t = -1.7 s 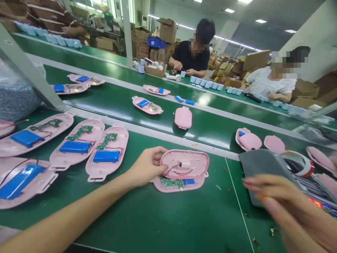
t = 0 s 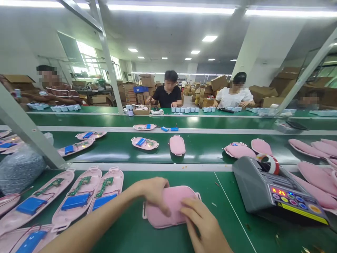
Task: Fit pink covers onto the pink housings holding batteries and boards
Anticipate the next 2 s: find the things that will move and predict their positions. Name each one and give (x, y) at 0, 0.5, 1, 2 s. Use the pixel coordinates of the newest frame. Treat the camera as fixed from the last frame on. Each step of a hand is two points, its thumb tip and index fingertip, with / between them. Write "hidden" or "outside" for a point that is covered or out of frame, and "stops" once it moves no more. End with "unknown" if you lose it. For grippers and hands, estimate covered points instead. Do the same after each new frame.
pink housing with battery and board: (172, 209) (120, 147) (128, 145) (128, 145)
pink oval cover with wires: (172, 205) (120, 145) (128, 143) (128, 143)
pink housing with battery and board: (145, 143) (145, 143) (173, 151) (185, 194)
left hand: (170, 219)/(170, 198) (129, 143)/(125, 137) (166, 151)/(172, 164) (172, 186)/(194, 213)

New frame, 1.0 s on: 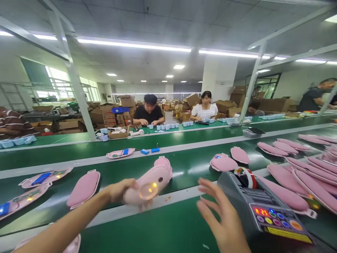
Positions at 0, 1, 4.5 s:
pink housing with battery and board: (149, 186) outside outside
left hand: (140, 189)/(149, 204) outside outside
right hand: (197, 197)/(197, 181) (183, 232)/(179, 192) outside

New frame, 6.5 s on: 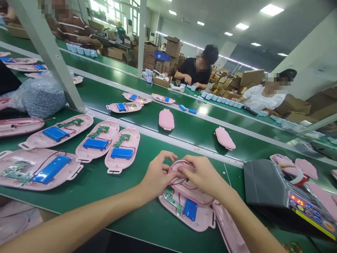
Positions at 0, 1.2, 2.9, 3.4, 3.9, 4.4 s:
pink housing with battery and board: (186, 207) (186, 207) (198, 154) (240, 132) (228, 136) (228, 136)
pink oval cover with wires: (191, 183) (203, 172) (202, 152) (240, 130) (225, 134) (225, 134)
pink oval cover with wires and tape: (231, 229) (231, 229) (231, 229) (231, 229) (252, 233) (249, 214)
pink housing with battery and board: hidden hidden hidden hidden (220, 221) (192, 205)
left hand: (182, 173)/(175, 161) (187, 170)/(187, 163) (196, 155)/(194, 150) (227, 146)/(226, 145) (213, 190)/(220, 197) (174, 243)/(193, 210)
right hand: (183, 167)/(180, 169) (257, 202)/(249, 203) outside/(303, 249) (307, 231)/(287, 229) (267, 217)/(258, 202) (258, 194)/(249, 177)

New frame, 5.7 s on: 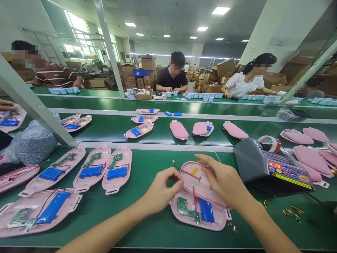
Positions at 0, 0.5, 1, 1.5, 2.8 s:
pink oval cover with wires and tape: (203, 183) (196, 179) (197, 186) (191, 184) (190, 177)
left hand: (180, 182)/(180, 186) (182, 178)/(174, 173) (184, 183)/(185, 180) (180, 182)/(175, 178) (177, 182)/(182, 176)
right hand: (207, 166)/(196, 157) (180, 170)/(174, 151) (196, 169)/(192, 160) (189, 174)/(183, 160) (181, 168)/(188, 164)

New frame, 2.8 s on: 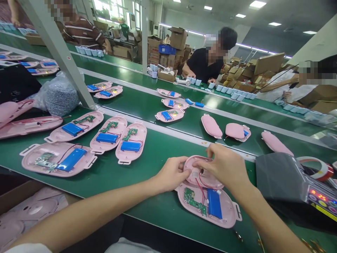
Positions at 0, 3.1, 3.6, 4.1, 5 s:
pink oval cover with wires and tape: (203, 172) (166, 106) stops
pink housing with battery and board: (170, 115) (239, 246) (216, 214) (200, 200) (200, 200)
pink oval cover with wires: hidden hidden outside (214, 179) (202, 173)
left hand: (191, 173)/(196, 169) (216, 202)/(210, 200) (192, 185)/(188, 187) (190, 173)/(196, 175) (196, 172)/(190, 163)

